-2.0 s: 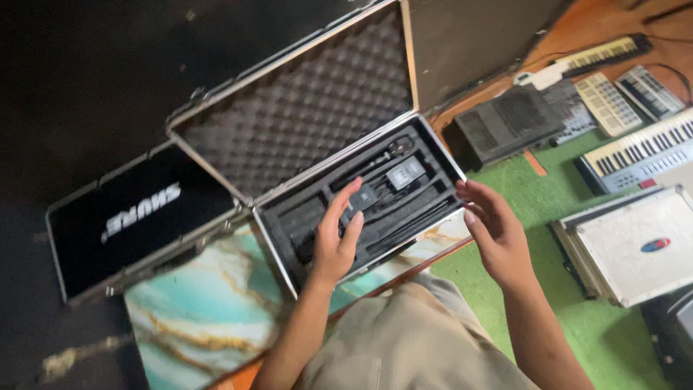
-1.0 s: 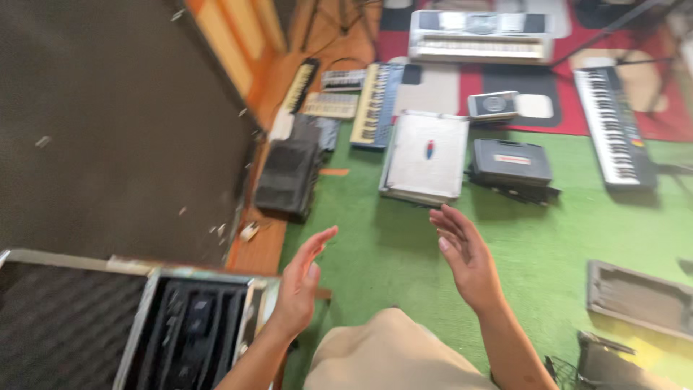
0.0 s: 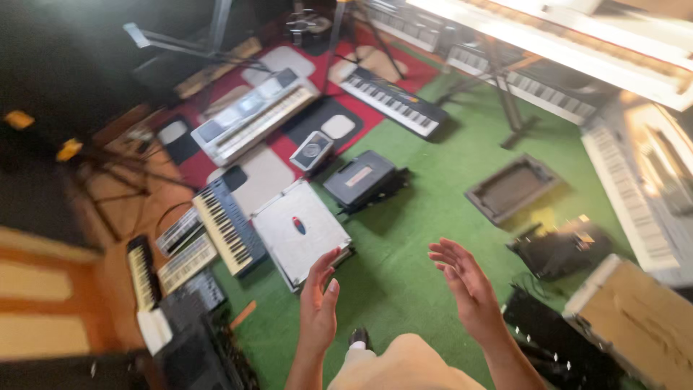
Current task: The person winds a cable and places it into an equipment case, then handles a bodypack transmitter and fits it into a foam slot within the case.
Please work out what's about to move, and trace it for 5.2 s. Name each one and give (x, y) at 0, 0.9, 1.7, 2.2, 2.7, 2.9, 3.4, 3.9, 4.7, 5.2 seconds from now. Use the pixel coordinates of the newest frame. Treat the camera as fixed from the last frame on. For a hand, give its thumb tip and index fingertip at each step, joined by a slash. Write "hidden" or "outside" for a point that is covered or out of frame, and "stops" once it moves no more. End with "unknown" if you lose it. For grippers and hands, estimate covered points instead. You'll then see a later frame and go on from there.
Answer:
left hand: (335, 280)/(333, 251) (444, 255)/(461, 233) (497, 305)/(513, 290) (501, 314)/(477, 323) (528, 293)/(533, 283) (547, 260)/(553, 250) (592, 166)/(598, 160) (639, 151)/(651, 141) outside (684, 195)/outside
right hand: (447, 269)/(442, 242) (525, 340)/(548, 324) outside outside outside (669, 365)/(665, 350) (679, 257)/(680, 248) (689, 241)/outside outside outside

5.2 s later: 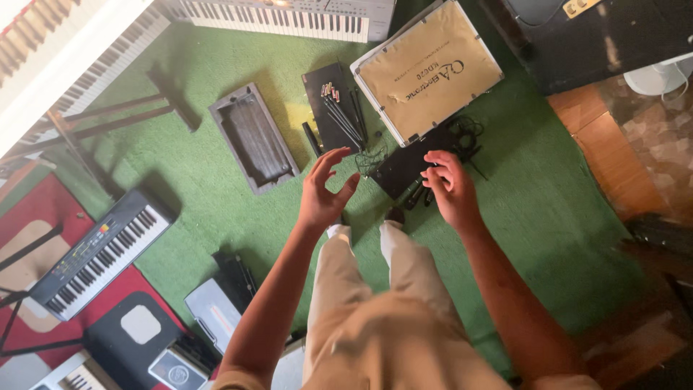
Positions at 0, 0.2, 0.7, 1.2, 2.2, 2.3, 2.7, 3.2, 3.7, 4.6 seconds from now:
black headset microphone with cable: (369, 161) (369, 161) (369, 161) (376, 158) (383, 159) (389, 163) (393, 173) (428, 209) (462, 221) (547, 231)
left hand: (357, 178)/(346, 150) (357, 154)/(350, 134) (363, 158)/(361, 148) (370, 163)/(365, 149) (370, 167)/(371, 162) (372, 174)/(372, 168) (364, 189)/(364, 180) (369, 245)/(375, 230) (426, 244)/(434, 225) (633, 298)/(607, 233)
right hand: (430, 172)/(431, 156) (415, 157)/(417, 143) (399, 159)/(400, 152) (385, 158)/(387, 152) (397, 156)/(395, 148) (401, 163)/(398, 154) (423, 174)/(418, 161) (478, 246)/(479, 216) (549, 259)/(549, 233) (615, 261)/(610, 234)

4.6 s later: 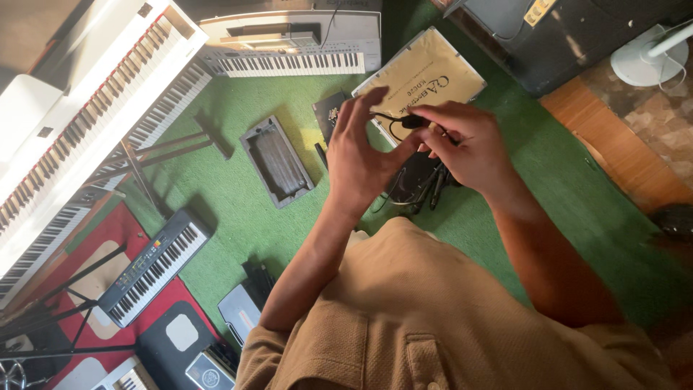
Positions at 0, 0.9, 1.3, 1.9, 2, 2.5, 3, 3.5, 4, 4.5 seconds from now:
black headset microphone with cable: (407, 130) (423, 107) (425, 125) (423, 132) (420, 135) (435, 136) (445, 146) (424, 136) (424, 123) (435, 120)
left hand: (421, 137)/(381, 91) (372, 90)/(381, 74) (383, 97)/(389, 75) (387, 100)/(396, 78) (385, 100)/(393, 80) (417, 127)/(422, 105) (441, 146)/(439, 139) (386, 112)/(404, 130) (378, 106)/(394, 127) (392, 92)/(401, 123)
right hand: (428, 129)/(415, 109) (478, 99)/(452, 82) (463, 105)/(459, 109) (453, 127)/(435, 131) (452, 136)/(426, 133) (438, 149)/(418, 126) (431, 156)/(418, 148) (465, 129)/(449, 124) (479, 121)/(469, 99) (476, 149)/(459, 138)

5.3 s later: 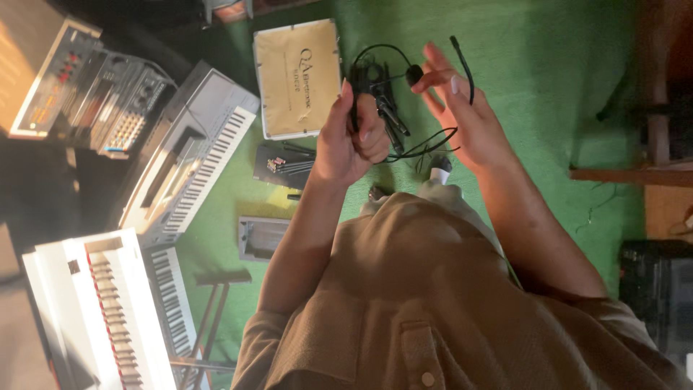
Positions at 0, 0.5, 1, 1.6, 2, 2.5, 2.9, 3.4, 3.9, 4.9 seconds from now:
black headset microphone with cable: (409, 100) (552, 62) outside outside outside outside outside outside outside outside
left hand: (339, 87)/(358, 132) (493, 16)/(509, 51) outside outside outside outside outside outside outside outside
right hand: (451, 81)/(424, 86) (594, 48)/(547, 58) outside outside outside outside outside outside outside outside

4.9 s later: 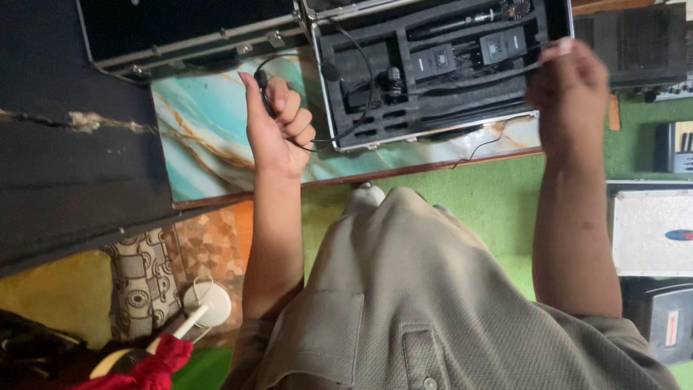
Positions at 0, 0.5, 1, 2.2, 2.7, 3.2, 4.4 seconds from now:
black headset microphone with cable: (323, 92) (321, 73) (329, 62) (370, 74) (367, 73) (367, 78) (362, 73)
left hand: (239, 76)/(275, 111) (246, 40)/(268, 85) (258, 34)/(280, 77) (344, 61)/(343, 80) (346, 71)/(336, 73) (347, 74)/(339, 75) (351, 107)/(342, 76)
right hand: (560, 45)/(550, 65) (472, 71)/(459, 72) (406, 98)/(405, 104) (398, 75)/(400, 76) (392, 73)/(394, 73) (389, 76)/(392, 72) (390, 82)/(394, 71)

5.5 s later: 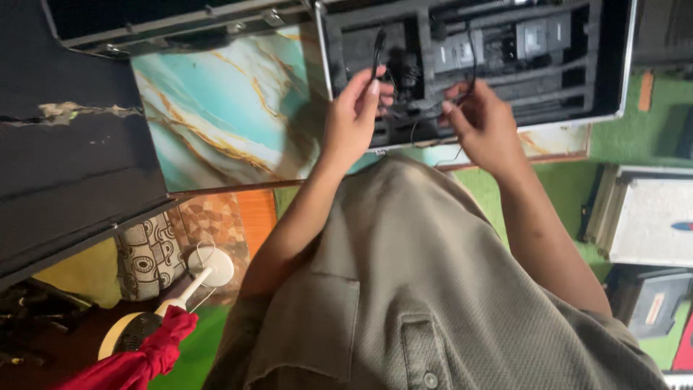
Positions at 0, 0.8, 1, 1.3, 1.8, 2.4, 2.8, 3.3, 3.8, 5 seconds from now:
black headset microphone with cable: (424, 74) (501, 64) (502, 57) (507, 43) stops
black power adapter with bundled cord: (398, 78) (398, 78) (398, 78) (398, 78) (389, 88) (389, 82) (390, 82) (396, 79) (415, 95) (273, 127)
left hand: (376, 86)/(384, 70) (470, 69)/(461, 71) (474, 77)/(461, 67) (448, 80)/(437, 46) (382, 109)/(373, 66) (384, 107)/(375, 69) (383, 107)/(375, 74) (388, 102)/(379, 59) (399, 126)/(389, 72) (273, 148)/(261, 113)
right hand: (447, 107)/(452, 97) (534, 78)/(544, 70) (529, 84)/(552, 69) (528, 82)/(585, 29) (413, 103)/(401, 57) (403, 105)/(399, 51) (402, 102)/(398, 53) (413, 95)/(408, 43) (432, 116)/(429, 53) (282, 140)/(271, 102)

